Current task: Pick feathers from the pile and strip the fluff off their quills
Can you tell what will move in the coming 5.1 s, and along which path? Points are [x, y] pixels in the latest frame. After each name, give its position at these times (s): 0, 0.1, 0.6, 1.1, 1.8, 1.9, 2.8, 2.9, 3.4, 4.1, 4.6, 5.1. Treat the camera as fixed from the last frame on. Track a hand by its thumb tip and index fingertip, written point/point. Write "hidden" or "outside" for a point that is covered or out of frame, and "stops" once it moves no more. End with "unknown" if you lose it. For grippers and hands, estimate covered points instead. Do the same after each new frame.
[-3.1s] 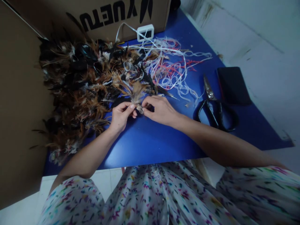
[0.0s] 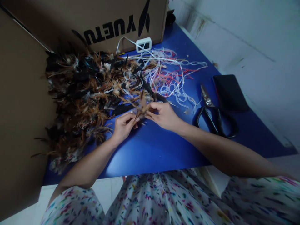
bunch of brown feathers: [142, 108] [141, 108] [141, 108] [135, 104] [121, 97] [122, 98] [129, 100] [130, 100] [135, 103] [139, 104] stops
left hand: [140, 117]/[138, 123] [140, 118]/[139, 123] [140, 119]/[140, 123] [135, 115]/[134, 118] [126, 109]/[126, 110] [127, 109]/[126, 110] [134, 110]/[132, 113] [134, 110]/[132, 113] [138, 114]/[136, 115] [141, 115]/[140, 118] stops
right hand: [140, 113]/[145, 116] [142, 113]/[145, 117] [143, 111]/[144, 113] [150, 102]/[149, 102] [142, 119]/[144, 122] [142, 119]/[145, 121] [141, 112]/[143, 109] [139, 118]/[140, 111] [140, 111]/[140, 112] stops

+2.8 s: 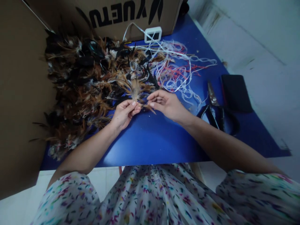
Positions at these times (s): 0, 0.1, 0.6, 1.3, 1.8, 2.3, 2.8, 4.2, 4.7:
bunch of brown feathers: [135, 91] [135, 91] [141, 94] [145, 95] [145, 95] [145, 95] [146, 94] [124, 83] [127, 84]
left hand: [138, 101]/[135, 105] [139, 101]/[136, 104] [142, 105]/[140, 107] [146, 107]/[143, 110] [146, 107]/[144, 111] [145, 107]/[143, 110] [146, 109]/[143, 111] [130, 97]/[128, 100] [132, 98]/[131, 101]
right hand: [147, 104]/[148, 100] [144, 110]/[145, 103] [145, 103]/[144, 104] [145, 102]/[145, 103] [145, 102]/[145, 103] [146, 102]/[145, 104] [145, 104]/[144, 106] [135, 116]/[132, 109] [145, 101]/[142, 100]

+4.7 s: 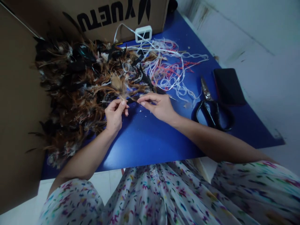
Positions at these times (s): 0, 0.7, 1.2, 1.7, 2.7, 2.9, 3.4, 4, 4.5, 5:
bunch of brown feathers: [120, 88] [136, 96] [129, 93] [134, 96] [137, 96] [138, 95] [138, 97] [135, 95] [131, 93] [131, 93]
left hand: [127, 101]/[126, 103] [138, 109]/[136, 111] [133, 105]/[133, 107] [136, 107]/[135, 110] [140, 110]/[139, 113] [139, 110]/[138, 114] [140, 111]/[139, 113] [137, 109]/[135, 111] [134, 106]/[132, 109] [135, 107]/[134, 109]
right hand: [140, 102]/[137, 102] [139, 110]/[140, 103] [142, 100]/[142, 98] [139, 110]/[135, 111] [140, 105]/[139, 108] [139, 106]/[138, 109] [142, 101]/[141, 102] [166, 82]/[164, 83] [169, 87]/[167, 89] [170, 81]/[165, 80]

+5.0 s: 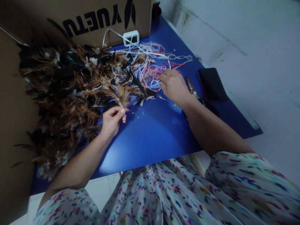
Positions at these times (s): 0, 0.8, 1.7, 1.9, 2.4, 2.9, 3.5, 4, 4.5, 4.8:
bunch of brown feathers: [122, 97] [122, 98] [128, 100] [125, 99] [122, 97] [124, 98] [125, 97] [134, 102] [146, 119] [138, 105]
short white string: hidden [166, 80] [134, 114] [132, 112] [136, 109] [130, 111] [133, 110] [132, 113] [138, 117] [133, 115]
left hand: [127, 110]/[125, 112] [127, 110]/[126, 113] [131, 113]/[130, 114] [129, 111]/[129, 111] [127, 109]/[126, 111] [128, 111]/[128, 112] [129, 110]/[127, 114] [131, 116]/[132, 120] [137, 123]/[140, 124] [134, 117]/[133, 121]
right hand: [159, 83]/[155, 82] [164, 67]/[159, 74] [136, 116]/[138, 118] [137, 114]/[139, 116] [143, 104]/[143, 104] [132, 115]/[133, 115] [141, 108]/[140, 111] [134, 114]/[136, 114] [137, 111]/[138, 112] [135, 115]/[137, 115]

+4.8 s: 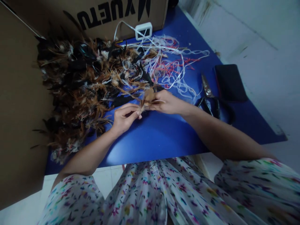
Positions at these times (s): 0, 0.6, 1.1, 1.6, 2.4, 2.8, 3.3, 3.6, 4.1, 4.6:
bunch of brown feathers: [147, 100] [143, 96] [140, 94] [142, 93] [143, 93] [143, 94] [143, 94] [144, 94] [140, 97] [140, 99]
short white string: [142, 109] [137, 108] [136, 107] [139, 105] [140, 105] [140, 107] [139, 109] stops
left hand: [142, 111]/[141, 116] [138, 108]/[137, 114] [137, 108]/[137, 113] [139, 107]/[138, 113] [140, 107]/[137, 108] [137, 106]/[136, 107] [136, 109]/[136, 109] [136, 108]/[135, 108] [136, 106]/[134, 108] [139, 107]/[135, 108]
right hand: [144, 109]/[146, 110] [138, 108]/[139, 110] [137, 106]/[137, 107] [138, 105]/[141, 106] [139, 105]/[145, 103] [139, 107]/[144, 105] [135, 111]/[143, 107] [136, 112]/[142, 108] [136, 109]/[141, 107] [143, 108]/[140, 107]

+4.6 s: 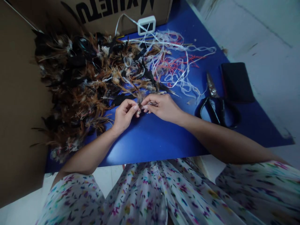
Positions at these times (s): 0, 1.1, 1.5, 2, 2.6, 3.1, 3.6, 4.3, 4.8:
left hand: [140, 106]/[136, 107] [145, 109]/[139, 110] [146, 111]/[141, 112] [145, 110]/[140, 111] [145, 110]/[141, 111] [145, 110]/[140, 111] [144, 110]/[138, 109] [146, 113]/[139, 111] [146, 112]/[139, 111]
right hand: [144, 107]/[141, 107] [147, 105]/[144, 107] [144, 107]/[142, 108] [147, 101]/[145, 101] [146, 111]/[143, 111] [146, 108]/[145, 111] [145, 110]/[145, 115] [146, 110]/[143, 109] [147, 111]/[143, 110]

